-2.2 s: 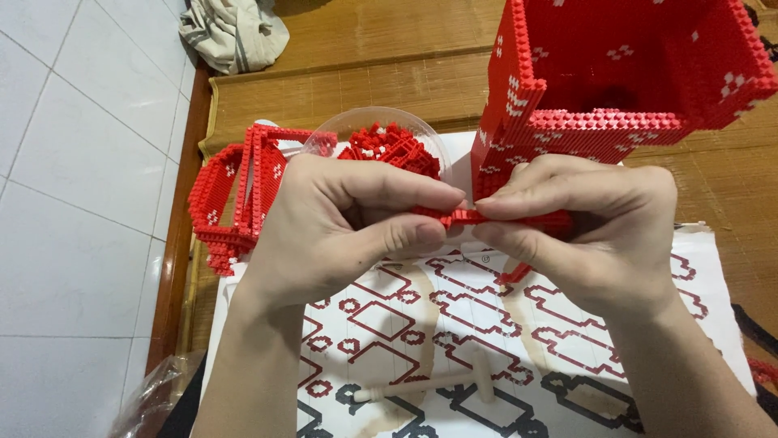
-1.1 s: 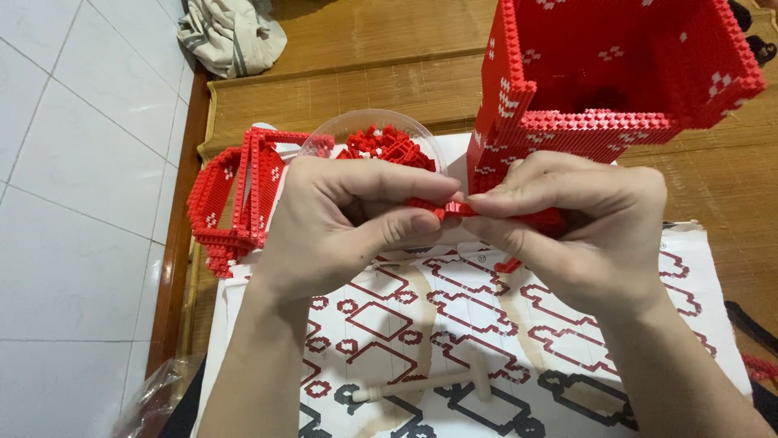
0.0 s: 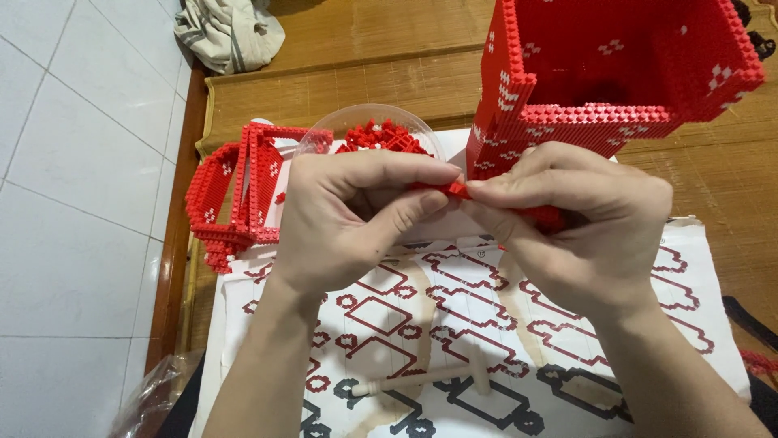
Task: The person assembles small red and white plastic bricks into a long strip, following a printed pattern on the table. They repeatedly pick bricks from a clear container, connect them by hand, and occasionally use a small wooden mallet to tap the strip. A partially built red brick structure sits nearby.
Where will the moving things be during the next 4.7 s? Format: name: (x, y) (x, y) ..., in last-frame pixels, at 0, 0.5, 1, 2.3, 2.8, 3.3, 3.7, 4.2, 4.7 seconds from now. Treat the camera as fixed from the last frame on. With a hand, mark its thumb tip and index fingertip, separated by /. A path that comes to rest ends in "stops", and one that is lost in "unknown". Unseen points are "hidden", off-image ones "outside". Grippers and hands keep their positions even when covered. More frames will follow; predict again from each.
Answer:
L-shaped red brick strip: (535, 217) (506, 224) (492, 200) (499, 200) (492, 195) (492, 194) (491, 193) (488, 185) (492, 194)
left hand: (447, 205)/(451, 172) (422, 200)/(395, 189) (349, 202)/(349, 178) (405, 213)/(416, 191) (411, 211)/(419, 189) (412, 209)/(420, 186) (409, 200)/(418, 179) (421, 182)/(424, 162) (415, 195)/(420, 172)
right hand: (468, 205)/(478, 186) (447, 222)/(458, 198) (447, 221)/(457, 182) (486, 214)/(481, 210) (489, 210)/(528, 216) (483, 208)/(517, 221) (483, 202)/(515, 224) (497, 198)/(514, 220) (497, 202)/(523, 226)

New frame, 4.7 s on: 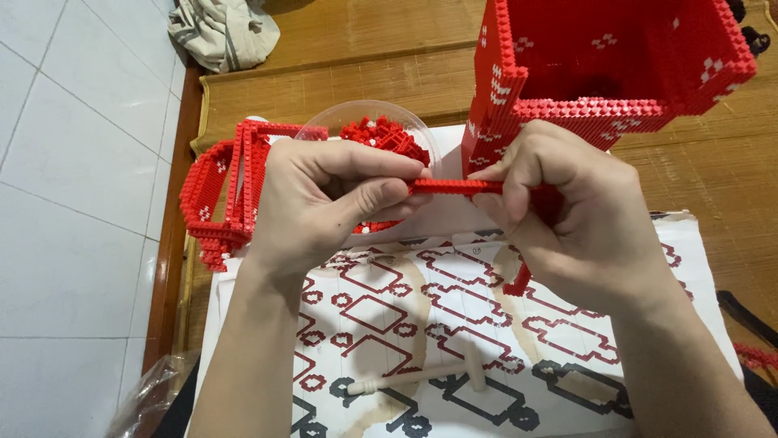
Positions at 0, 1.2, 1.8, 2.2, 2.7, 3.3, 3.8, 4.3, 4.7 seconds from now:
L-shaped red brick strip: (489, 187) (478, 199) (487, 224) (522, 293) (522, 242) (488, 238) (476, 237) (471, 226) (475, 234)
left hand: (412, 189)/(417, 167) (336, 195)/(337, 195) (363, 201)/(362, 199) (357, 195)/(360, 204) (372, 175)/(384, 164) (433, 231)/(444, 212) (429, 234)/(440, 216) (432, 218)/(444, 201) (428, 231)/(441, 206)
right hand: (494, 196)/(519, 220) (449, 206)/(443, 190) (443, 226)/(439, 219) (473, 222)/(421, 181) (506, 224)/(442, 196) (503, 236)/(443, 228) (485, 240)/(441, 260) (480, 229)/(435, 234) (486, 237)/(435, 230)

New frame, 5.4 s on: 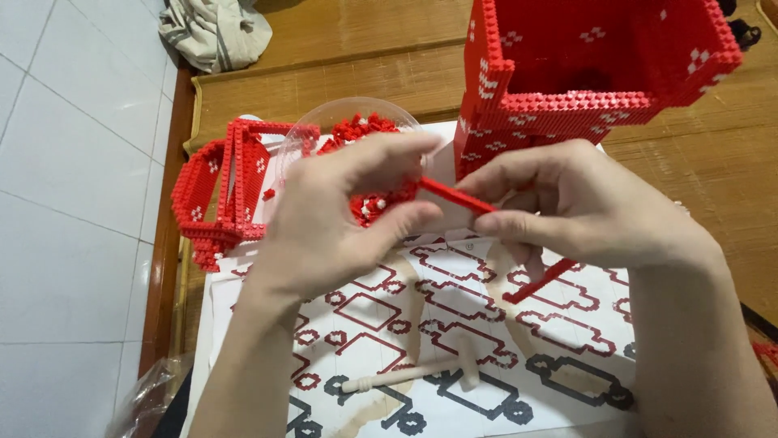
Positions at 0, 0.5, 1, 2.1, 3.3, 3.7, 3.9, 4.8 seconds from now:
L-shaped red brick strip: (480, 208) (510, 366) hidden (488, 310) (511, 308) (495, 312) (502, 309) (462, 312)
small wooden mallet: (416, 372) (467, 361) (398, 303) (417, 297) (468, 304) (489, 311) (498, 317) (391, 278)
left hand: (439, 220)/(439, 141) (406, 373)/(408, 373) (388, 301)/(401, 280) (394, 303)/(409, 287) (440, 299)/(455, 292) (464, 309)/(469, 297) (454, 313)/(482, 305) (378, 284)/(391, 274)
right hand: (478, 226)/(449, 210) (481, 287)/(471, 302) (456, 282)/(464, 288) (516, 320)/(510, 312) (505, 328)/(509, 287) (516, 314)/(509, 295) (512, 317)/(506, 294) (508, 323)/(500, 310)

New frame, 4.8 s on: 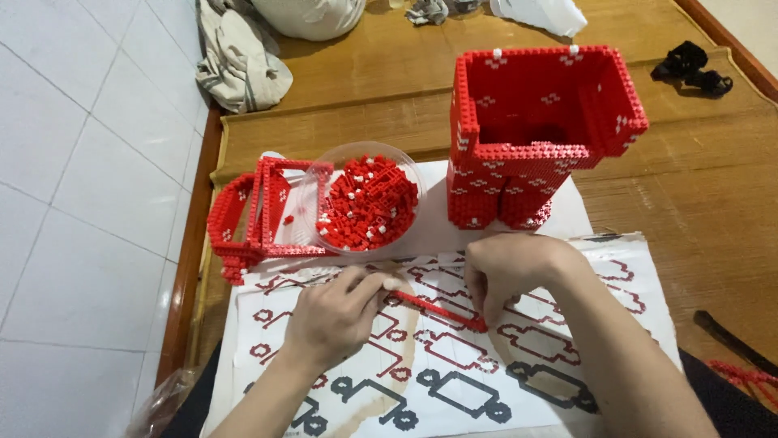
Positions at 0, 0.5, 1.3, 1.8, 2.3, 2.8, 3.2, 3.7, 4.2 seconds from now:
L-shaped red brick strip: (452, 318) (447, 313) (454, 319) (463, 316) (466, 328) (503, 272) (543, 281) (494, 298) (528, 337)
small wooden mallet: (389, 283) (388, 279) (395, 288) (406, 289) (401, 298) (378, 332) (386, 311) stops
printed paper pattern sheet: (444, 343) (444, 343) (444, 343) (444, 343) (444, 343) (444, 343) (444, 343) (444, 343) (481, 383)
left hand: (378, 290)/(390, 281) (384, 294)/(386, 275) (389, 299)/(380, 292) (397, 304)/(399, 284) (389, 284)/(396, 279) (394, 273)/(404, 273) (370, 278)/(392, 264) (405, 298)/(401, 258) (305, 318)/(290, 327)
right hand: (493, 327)/(486, 316) (486, 322)/(473, 307) (486, 327)/(483, 316) (496, 317)/(491, 293) (501, 347)/(493, 315) (493, 281)/(477, 283) (512, 284)/(486, 290) (467, 306)/(458, 319) (505, 359)/(497, 354)

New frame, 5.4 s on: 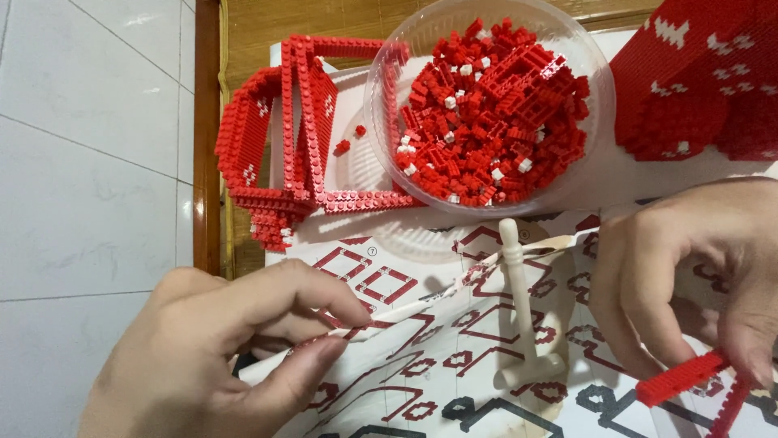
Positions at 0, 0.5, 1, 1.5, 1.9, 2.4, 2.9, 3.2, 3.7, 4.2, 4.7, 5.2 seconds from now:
L-shaped red brick strip: (711, 367) (667, 394) (535, 293) (531, 296) (523, 291) (519, 289) (517, 286) (515, 286) (513, 286) (520, 286) (515, 272) (682, 201)
printed paper pattern sheet: (535, 353) (536, 350) (529, 370) (530, 372) (526, 375) (522, 374) (520, 375) (517, 376) (519, 376) (520, 380) (519, 385) (566, 364)
left hand: (335, 337)/(352, 323) (345, 327)/(338, 308) (337, 324)/(352, 315) (360, 316)/(358, 308) (357, 316)/(368, 308) (363, 326)/(375, 315) (346, 330)/(386, 319) (345, 335)/(398, 321) (334, 336)/(416, 312) (345, 336)/(413, 327) (352, 325)/(397, 291) (285, 298)/(298, 230)
right hand: (763, 366)/(687, 374) (687, 376)/(655, 424) (481, 302)/(445, 246) (479, 290)/(463, 296) (466, 293)/(456, 295) (462, 293)/(460, 298) (456, 293)/(458, 301) (453, 295)/(455, 299) (453, 294)/(455, 301) (447, 314)/(459, 309) (442, 308)/(463, 299) (691, 163)/(718, 157)

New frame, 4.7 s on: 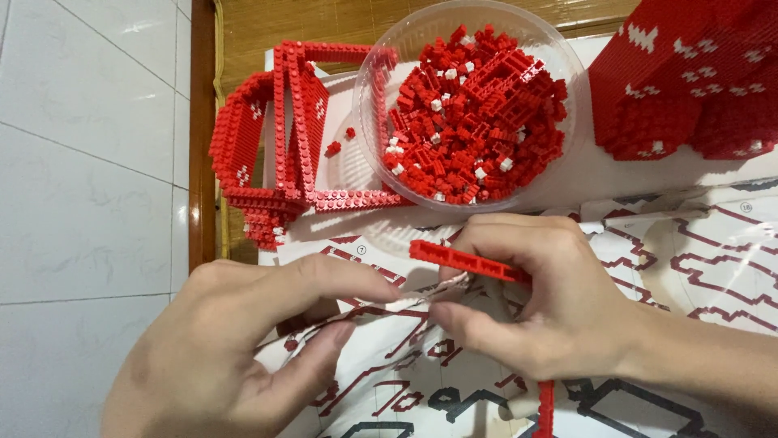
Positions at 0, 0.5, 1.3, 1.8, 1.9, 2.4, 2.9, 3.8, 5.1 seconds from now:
L-shaped red brick strip: (504, 271) (656, 200) outside hidden hidden hidden outside (516, 296) (543, 222)
printed paper pattern sheet: (508, 380) (553, 359) (553, 359) (553, 359) (553, 359) (553, 359) (553, 359) (553, 359) (544, 345)
left hand: (346, 323)/(389, 290) (280, 297)/(293, 232) (374, 153)/(387, 153) (407, 237)/(419, 254) (418, 222)/(421, 250) (367, 114)/(350, 151) (407, 196)/(398, 171) (352, 92)/(353, 51) (203, 182)/(255, 121)
right hand: (434, 307)/(455, 298) (665, 164)/(687, 157) (545, 118)/(509, 148) outside/(628, 58) outside/(628, 42) outside (505, 156)/(493, 58) (442, 335)/(448, 323) (408, 294)/(431, 304)

